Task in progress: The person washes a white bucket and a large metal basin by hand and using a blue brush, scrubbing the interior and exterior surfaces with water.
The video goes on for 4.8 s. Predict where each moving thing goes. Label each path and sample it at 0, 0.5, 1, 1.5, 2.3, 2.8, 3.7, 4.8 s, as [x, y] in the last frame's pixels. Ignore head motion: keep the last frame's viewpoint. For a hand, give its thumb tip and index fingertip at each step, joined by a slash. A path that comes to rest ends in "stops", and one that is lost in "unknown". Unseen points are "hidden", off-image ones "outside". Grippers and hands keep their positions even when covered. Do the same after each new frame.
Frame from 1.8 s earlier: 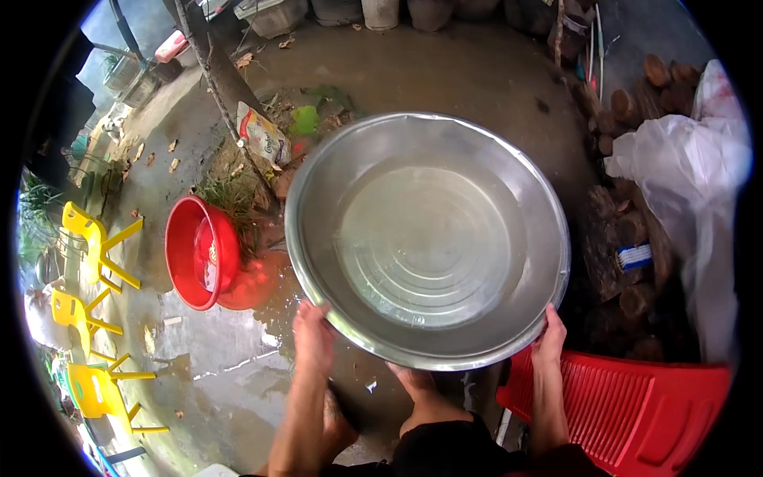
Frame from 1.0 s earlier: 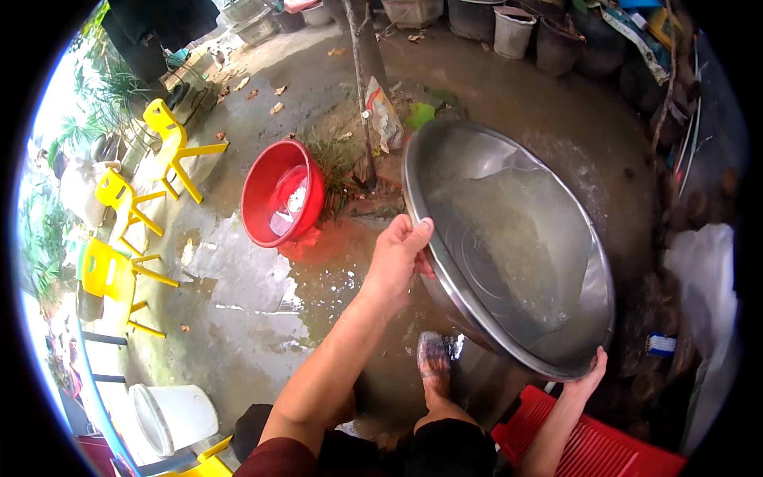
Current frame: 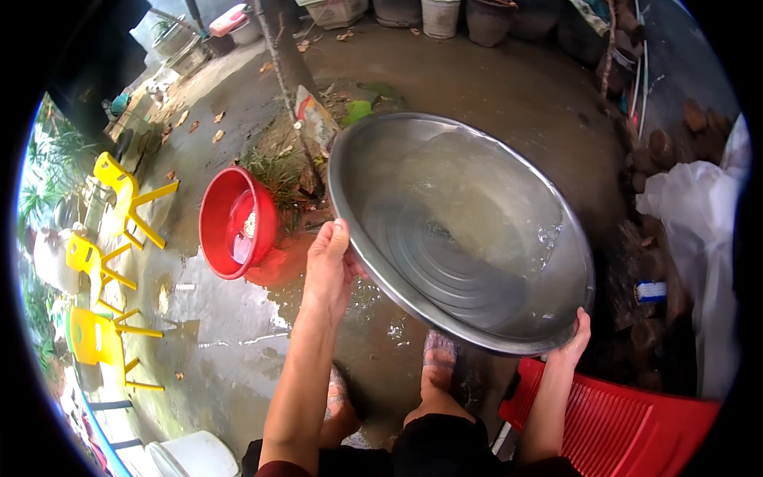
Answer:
large metal basin: [460, 234] [469, 236] [477, 233] [475, 249] [492, 235] [466, 244] [466, 235] [484, 218]
left hand: [340, 218]/[354, 230] [330, 214]/[344, 214] [335, 200]/[352, 198] [323, 217]/[343, 216] [374, 164]/[393, 162] [310, 207]/[328, 204] [330, 188]/[348, 198] [464, 204]/[453, 209]
right hand: [583, 307]/[571, 298] [569, 314]/[565, 314] [573, 314]/[567, 310] [570, 312]/[566, 307] [580, 317]/[570, 308] [546, 327]/[545, 322] [569, 316]/[561, 306] [533, 337]/[533, 335]

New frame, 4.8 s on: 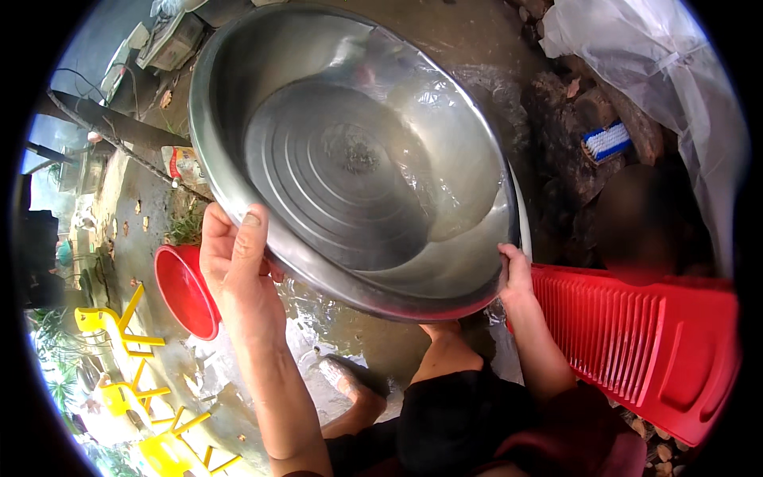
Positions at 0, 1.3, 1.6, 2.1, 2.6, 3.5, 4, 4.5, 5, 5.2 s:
large metal basin: [353, 167] [384, 126] [378, 136] [362, 193] [360, 172] [350, 127] [248, 122] [248, 128] [356, 127] [334, 131]
left hand: [252, 204]/[254, 211] [297, 55]/[280, 102] [288, 107]/[283, 132] [234, 275]/[242, 271] [232, 220]/[233, 220] [339, 184]/[304, 124] [304, 208]/[247, 159] [172, 338]/[130, 368] [231, 355]/[188, 423] [187, 352]/[160, 411]
right hand: [502, 244]/[502, 242] [522, 218]/[511, 209] [497, 243]/[490, 237] [480, 234]/[495, 222] [497, 228]/[503, 221] [466, 251]/[455, 250] [336, 271]/[324, 277] [303, 290]/[302, 300] [286, 289]/[281, 304] [285, 312]/[286, 320]

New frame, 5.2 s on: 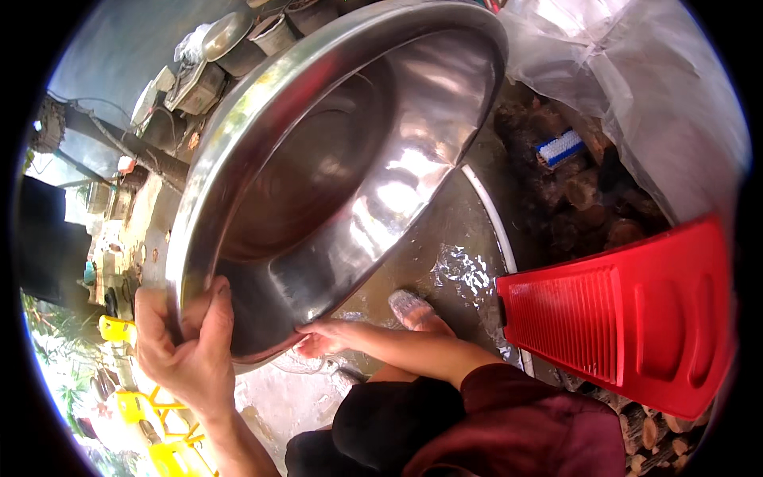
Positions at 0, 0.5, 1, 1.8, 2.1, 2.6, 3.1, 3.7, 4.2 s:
large metal basin: [328, 173] [305, 223] [293, 263] [269, 290] [266, 298] [267, 301] [272, 296] [256, 311] [322, 251]
left hand: [222, 282]/[194, 315] [227, 275]/[208, 290] [250, 298]/[230, 307] [257, 317]/[237, 325] [266, 313]/[243, 321] [268, 319]/[246, 327] [267, 329]/[244, 335] [234, 335]/[205, 337] [334, 287]/[318, 274]
right hand: [297, 325]/[299, 334] [434, 297]/[433, 291] [438, 297]/[437, 291] [433, 234]/[435, 222] [428, 236]/[429, 226] [433, 242]/[433, 234] [412, 251]/[408, 230] [327, 215]/[333, 166] [325, 78]/[361, 55]

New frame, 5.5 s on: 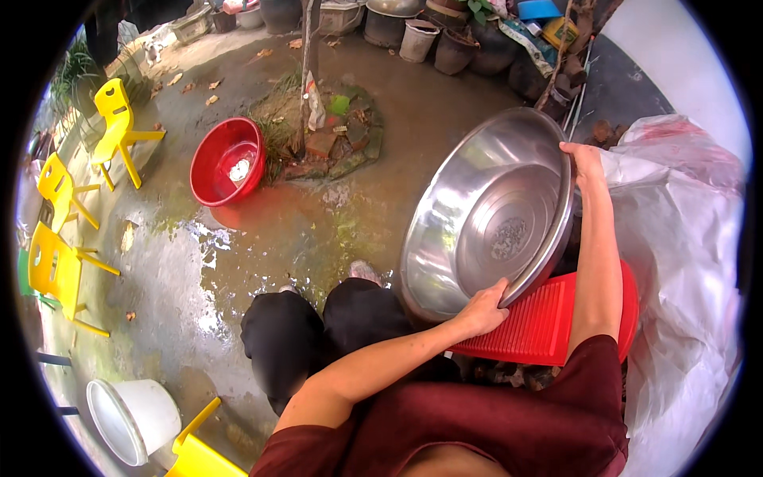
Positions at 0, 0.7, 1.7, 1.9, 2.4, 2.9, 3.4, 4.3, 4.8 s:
red plastic basin: [228, 162] [228, 162] [228, 162] [228, 162] [228, 162] [228, 162] [219, 178] [358, 146] [425, 132]
left hand: [507, 308]/[504, 288] [505, 298]/[503, 280] [450, 241]/[456, 222] [389, 227]/[390, 227] [316, 224]/[315, 225] [211, 280]/[213, 276] [223, 283]/[221, 276] [273, 252]/[273, 251] [281, 251]/[282, 249]
right hand: [560, 143]/[563, 147] [573, 163]/[574, 169] [512, 90]/[509, 82] [409, 106]/[406, 102] [274, 242]/[258, 238] [260, 211]/[263, 208] [245, 169]/[248, 171] [407, 132]/[411, 132] [446, 104]/[451, 101]

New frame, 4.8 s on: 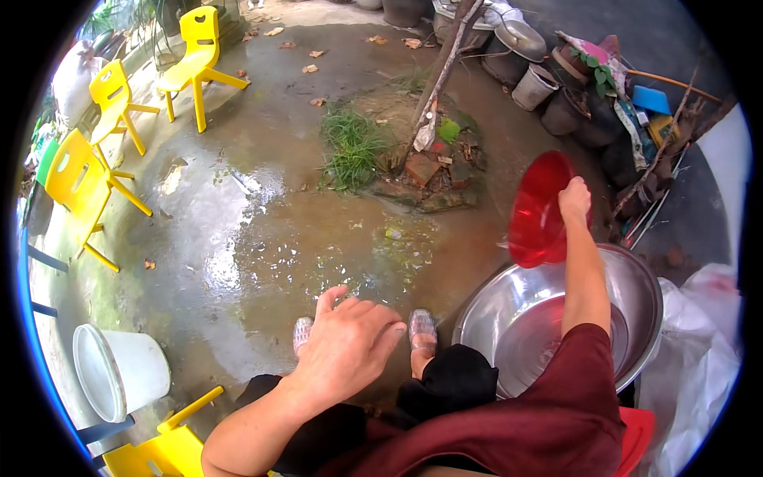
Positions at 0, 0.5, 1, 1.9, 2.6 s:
red plastic basin: [542, 211] [375, 200] [364, 134] [340, 166] [340, 166]
left hand: [396, 329]/[394, 323] [384, 336]/[381, 328] [368, 347]/[362, 342] [279, 286]/[286, 266] [278, 305]/[285, 302]
right hand: [568, 188]/[573, 185] [431, 184]/[436, 184] [382, 167]/[381, 169] [301, 266]/[301, 263] [359, 223]/[364, 225]

